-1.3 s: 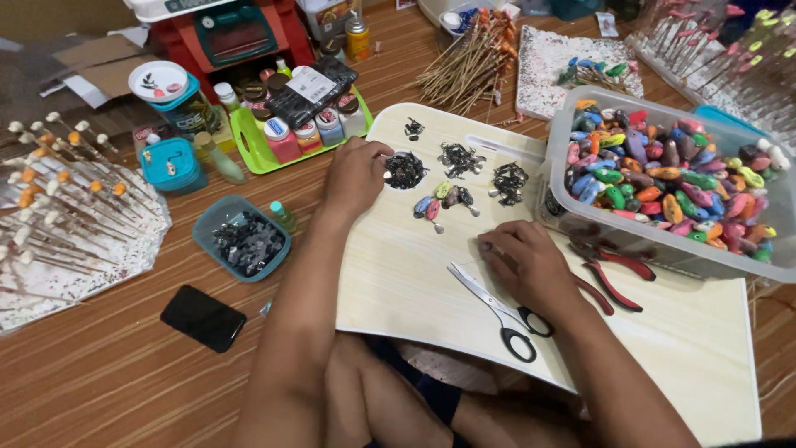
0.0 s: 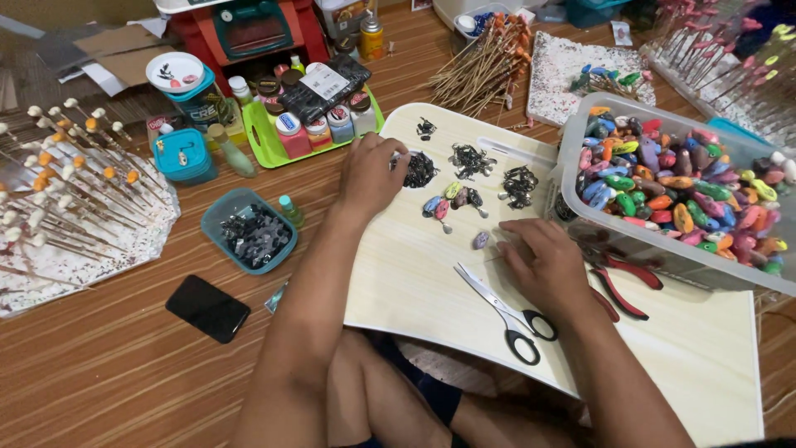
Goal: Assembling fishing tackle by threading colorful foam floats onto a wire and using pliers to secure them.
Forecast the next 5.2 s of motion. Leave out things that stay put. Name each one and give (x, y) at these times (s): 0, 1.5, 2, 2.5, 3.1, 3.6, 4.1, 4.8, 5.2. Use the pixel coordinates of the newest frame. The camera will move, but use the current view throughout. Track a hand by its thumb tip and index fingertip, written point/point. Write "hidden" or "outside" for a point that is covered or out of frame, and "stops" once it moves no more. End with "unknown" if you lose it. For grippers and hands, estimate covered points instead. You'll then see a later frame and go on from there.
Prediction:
black fishing hook with fitting: hidden hidden hidden (403, 150) (475, 164) (543, 202) (551, 210) (510, 173) (510, 178)
left hand: (404, 163)/(402, 157) (396, 161)/(396, 157) (397, 159)/(402, 155) (399, 146)/(405, 133) (468, 164)/(475, 153) (531, 196)/(544, 189) (536, 229)/(536, 206) (510, 173)/(507, 153) (513, 176)/(508, 155)
right hand: (504, 244)/(500, 227) (504, 227)/(505, 211) (505, 226)/(505, 211) (505, 229)/(503, 211) (511, 218)/(517, 199) (540, 212)/(546, 202) (562, 212)/(555, 206) (495, 266)/(494, 254) (481, 272)/(488, 263)

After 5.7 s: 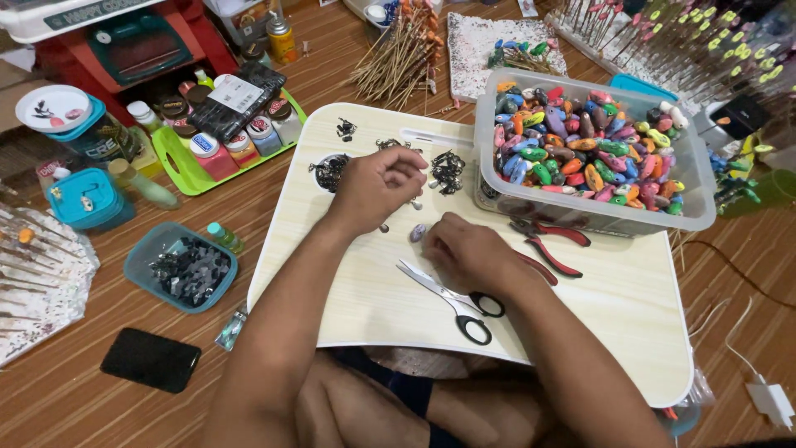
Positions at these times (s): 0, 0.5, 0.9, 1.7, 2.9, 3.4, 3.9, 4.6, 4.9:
black-handled scissors: (450, 296) (450, 296) (450, 296) (454, 291) (452, 215) (445, 222) stops
purple foam float: (418, 233) (423, 236) (441, 203) (438, 173) (407, 147) (408, 151) (409, 153) stops
black fishing hook with fitting: (420, 178) (407, 213) (397, 241) stops
long-nose pliers with dark red handles: (529, 261) (498, 253) (494, 240) (474, 231) stops
left hand: (420, 184)/(422, 166) (408, 243)/(433, 233) (436, 217)/(437, 202) (432, 176)/(442, 158) (397, 144)/(410, 124) (395, 146)/(410, 126) (398, 149)/(411, 129) (407, 154)/(417, 136) (402, 154)/(413, 136)
right hand: (429, 257)/(434, 246) (502, 242)/(509, 236) (488, 284)/(494, 275) (483, 319)/(495, 298) (456, 262)/(457, 265) (450, 267)/(453, 269) (453, 265)/(453, 273) (451, 263)/(458, 273) (450, 263)/(459, 274)

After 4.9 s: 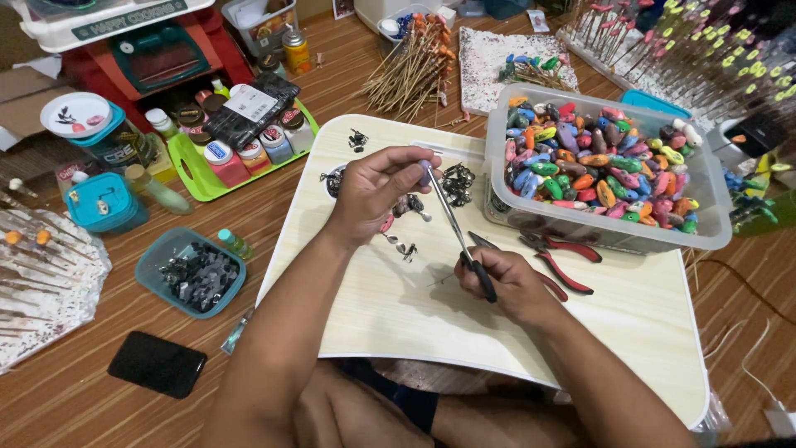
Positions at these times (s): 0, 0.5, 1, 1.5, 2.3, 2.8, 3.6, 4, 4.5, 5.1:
black-handled scissors: (459, 236) (461, 237) (462, 239) (466, 238) (482, 224) (479, 226) (473, 231) (475, 230) (473, 232) (499, 209)
purple foam float: (424, 171) (424, 169) (422, 168) (423, 165) (430, 185) hidden hidden hidden hidden (448, 203)
left hand: (417, 167)/(427, 149) (417, 167)/(427, 151) (414, 168)/(424, 151) (414, 167)/(423, 139) (429, 185)/(431, 168) (441, 207)/(438, 183) (448, 214)/(436, 194) (444, 212)/(430, 194) (442, 210)/(421, 196) (457, 217)/(451, 187)
right hand: (462, 277)/(471, 287) (469, 279)/(481, 291) (470, 278)/(481, 289) (479, 278)/(482, 288) (487, 264)/(510, 251) (488, 258)/(514, 245) (490, 259)/(514, 254) (486, 260)/(515, 255) (479, 263)/(509, 265) (496, 252)/(523, 254)

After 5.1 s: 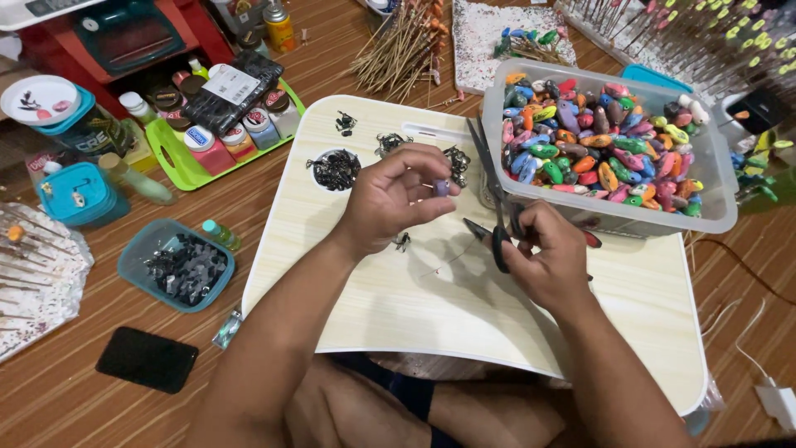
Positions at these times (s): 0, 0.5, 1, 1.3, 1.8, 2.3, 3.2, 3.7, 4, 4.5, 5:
black-handled scissors: (496, 193) (477, 257) (459, 298) (462, 300) (471, 303) stops
purple foam float: (442, 188) (454, 186) (440, 236) stops
black fishing hook with fitting: (402, 241) (402, 241) (406, 231) (409, 225) (412, 218) (434, 209) (440, 192) stops
thin metal wire: (444, 265) (444, 265) (444, 265) (444, 265) (444, 265) (444, 265) (444, 265) (444, 265) (444, 265) (444, 265) (457, 256)
long-nose pliers with dark red handles: (484, 235) (484, 235) (484, 235) (484, 235) (484, 235) (484, 235) (484, 235) (504, 239) hidden hidden hidden
left hand: (452, 202)/(445, 170) (458, 199)/(454, 175) (439, 247)/(444, 239) (417, 232)/(414, 220) (410, 229)/(412, 222) (428, 210)/(439, 199) (439, 196)/(444, 185) stops
right hand: (493, 237)/(521, 239) (508, 282)/(522, 260) (497, 311)/(497, 284) (484, 283)/(477, 267) (438, 279)/(446, 271) (446, 266)/(453, 264) (430, 270)/(430, 263) (498, 247)/(500, 227) (492, 244)/(489, 227) (479, 241)/(475, 231) (474, 252)/(481, 245)

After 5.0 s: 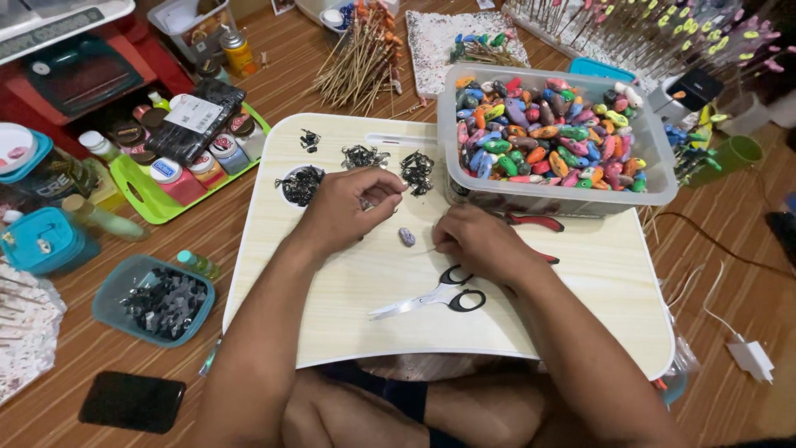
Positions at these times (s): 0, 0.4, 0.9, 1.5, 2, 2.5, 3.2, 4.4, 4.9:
black fishing hook with fitting: (398, 202) (397, 199) (396, 195) (405, 197) (421, 207) (423, 212) (421, 220) (433, 228) (422, 212)
thin metal wire: (417, 255) (415, 263) (439, 204) (426, 203) (438, 188) (436, 194) (434, 200) (442, 211) (444, 208)
left hand: (394, 202)/(401, 192) (396, 203)/(401, 191) (395, 179)/(398, 152) (400, 183)/(412, 169) (424, 202)/(430, 177) (424, 202)/(430, 187) (424, 204)/(430, 190) (429, 216)/(428, 215) (440, 224)/(442, 210)
right hand: (441, 250)/(446, 243) (439, 252)/(448, 247) (451, 225)/(445, 210) (463, 224)/(448, 225) (486, 193)/(476, 190) (498, 208)/(478, 208) (491, 221)/(469, 219) (446, 221)/(444, 213) (447, 217)/(446, 208)

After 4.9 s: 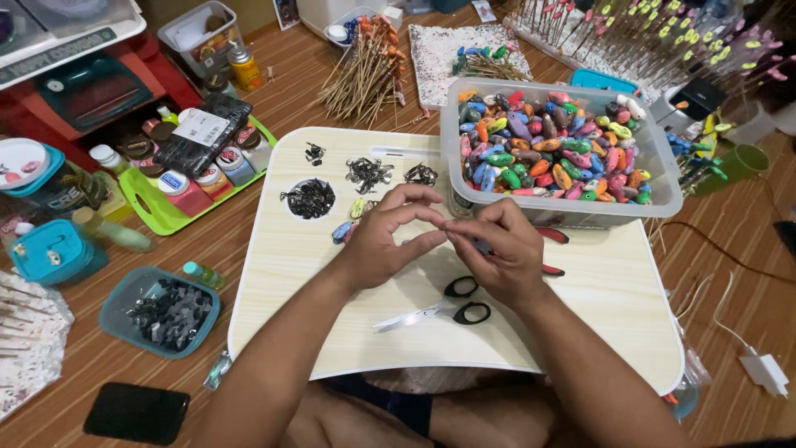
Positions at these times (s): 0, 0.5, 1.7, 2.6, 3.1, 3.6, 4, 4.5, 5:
purple foam float: (412, 249) (412, 249) (441, 220) (441, 221) (442, 212) (453, 222) (443, 219) stops
black fishing hook with fitting: (425, 228) (414, 212) hidden hidden hidden (475, 263) hidden hidden hidden
thin metal wire: (445, 229) (413, 193) hidden hidden hidden hidden hidden hidden hidden
left hand: (442, 240)/(445, 226) (404, 200)/(409, 185) (437, 224)/(437, 206) (435, 221)/(433, 219) (415, 208)/(416, 208) (450, 231)/(450, 207) (441, 224)/(441, 203) (447, 233)/(443, 205) (448, 229)/(445, 205)
right hand: (450, 232)/(449, 224) (477, 217)/(482, 211) (442, 228)/(442, 211) (447, 227)/(448, 219) (467, 219)/(468, 213) (463, 226)/(456, 220) (452, 231)/(456, 215) (450, 234)/(452, 229) (451, 235)/(450, 218)

